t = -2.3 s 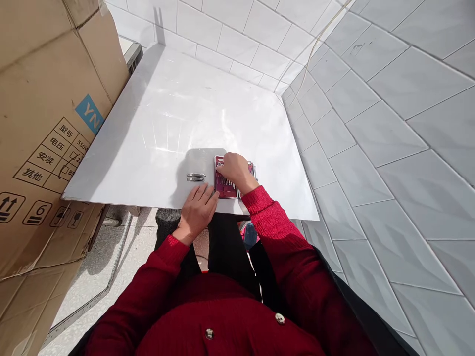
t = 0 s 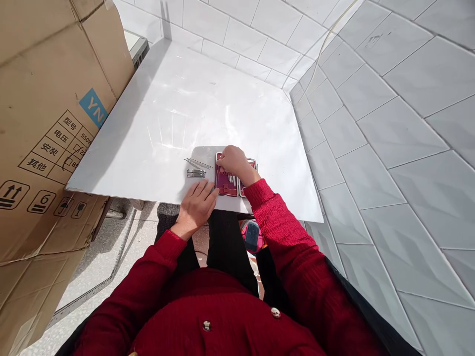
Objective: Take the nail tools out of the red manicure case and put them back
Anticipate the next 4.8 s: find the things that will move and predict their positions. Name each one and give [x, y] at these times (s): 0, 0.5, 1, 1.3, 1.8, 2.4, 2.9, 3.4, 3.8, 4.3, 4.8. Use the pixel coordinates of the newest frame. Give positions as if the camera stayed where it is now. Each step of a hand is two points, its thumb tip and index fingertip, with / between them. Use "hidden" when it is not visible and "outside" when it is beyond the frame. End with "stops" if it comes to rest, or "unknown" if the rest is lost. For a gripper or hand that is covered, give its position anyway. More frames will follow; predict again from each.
thin metal nail tool: hidden hidden [220, 160] [200, 160] stops
thin metal nail tool: hidden hidden hidden hidden hidden hidden hidden [224, 172] [223, 159] [196, 151] [199, 160]
right hand: [221, 161]/[221, 163] [222, 164]/[217, 164] [220, 155]/[219, 159] [202, 154]/[199, 157] [231, 163]/[234, 170] [230, 167]/[231, 168] [231, 166]/[230, 166] [226, 167]/[229, 167] [224, 161]/[225, 164] [203, 155]/[202, 156] [230, 157]/[231, 163]

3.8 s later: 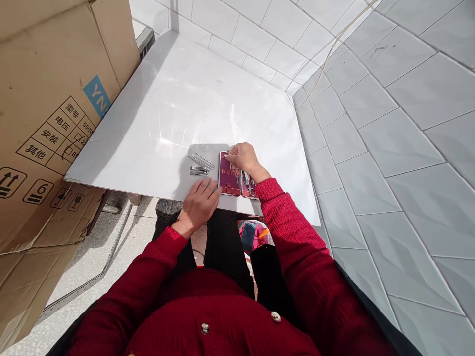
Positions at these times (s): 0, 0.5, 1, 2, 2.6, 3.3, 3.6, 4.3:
thin metal nail tool: [228, 158] [202, 148] [204, 157] stops
thin metal nail tool: hidden hidden hidden [238, 172] [236, 167] [196, 152] stops
right hand: [228, 160]/[228, 163] [207, 152]/[206, 154] [234, 156]/[234, 162] [234, 168]/[233, 173] [234, 162]/[234, 167] [199, 153]/[198, 154] [221, 152]/[218, 154] [253, 160]/[252, 159]

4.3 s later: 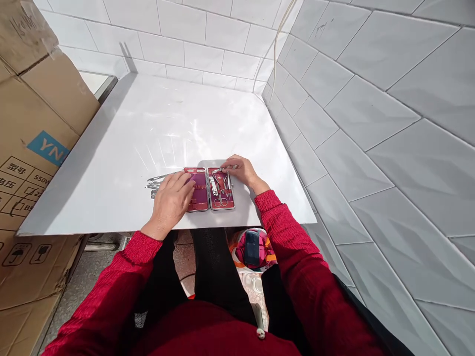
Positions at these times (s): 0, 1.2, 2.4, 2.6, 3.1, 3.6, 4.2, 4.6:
silver cuticle nipper: [225, 178] [234, 165] stops
small silver nail clipper: [213, 186] [213, 186] [213, 186] [213, 186] [214, 184] [245, 178] hidden hidden
left hand: [191, 189]/[197, 185] [200, 169]/[205, 170] [201, 169]/[204, 171] stops
right hand: [221, 170]/[221, 169] [230, 166]/[235, 172] [248, 162]/[249, 166] [244, 162]/[245, 163] [211, 191]/[220, 197] [248, 186]/[254, 191] [231, 178]/[233, 182] [229, 175]/[232, 182]

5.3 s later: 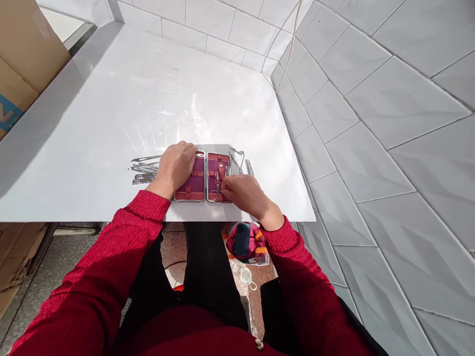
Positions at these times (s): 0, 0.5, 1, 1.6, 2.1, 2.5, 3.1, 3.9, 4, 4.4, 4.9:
small silver scissors: [218, 188] [222, 201] [243, 179] [243, 184] stops
slim silver nail clipper: hidden hidden [229, 171] [229, 173] [228, 172] [236, 153] hidden hidden hidden hidden hidden
thin metal nail tool: hidden hidden [226, 179] [226, 179] [226, 179] [226, 179] [226, 176] [226, 173] [226, 171] [234, 154] hidden
right hand: [227, 189]/[226, 196] [234, 202]/[235, 206] [251, 179]/[252, 183] [230, 168]/[232, 172] [226, 164]/[229, 169] [236, 151]/[237, 159] [228, 169]/[231, 178] [223, 171]/[224, 176] [224, 168]/[225, 173] [239, 155]/[238, 160] [226, 154]/[230, 160]

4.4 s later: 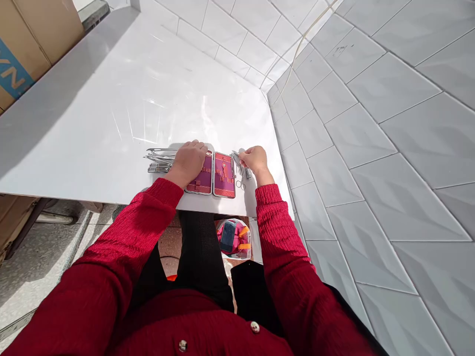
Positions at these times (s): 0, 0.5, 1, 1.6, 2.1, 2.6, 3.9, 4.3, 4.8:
left hand: [202, 154]/[206, 156] [204, 153]/[207, 154] [205, 152]/[208, 152] [209, 148]/[211, 148] [196, 191]/[204, 184] [189, 193]/[191, 190] [187, 198]/[195, 194] stops
right hand: [241, 158]/[240, 161] [230, 156]/[233, 161] [239, 151]/[237, 155] [246, 151]/[243, 154] [244, 152]/[243, 156] [247, 157]/[242, 156] [186, 170]/[179, 175] [168, 161]/[161, 160] [174, 152]/[170, 159]

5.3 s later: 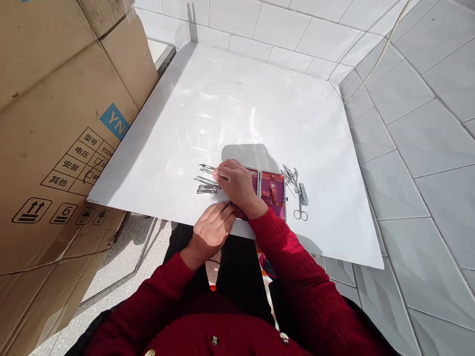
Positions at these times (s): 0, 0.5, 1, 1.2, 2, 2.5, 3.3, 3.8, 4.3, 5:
thin metal nail tool: hidden hidden hidden hidden [212, 169] [220, 163] [238, 165] [239, 165] [243, 170] [238, 174]
right hand: [218, 173]/[214, 182] [219, 173]/[216, 181] [221, 170]/[219, 178] [220, 171]/[218, 177] [219, 175]/[216, 182] [226, 168]/[222, 173] [238, 168]/[231, 156] [240, 170]/[234, 164] [242, 168]/[234, 168] [240, 173]/[234, 175]

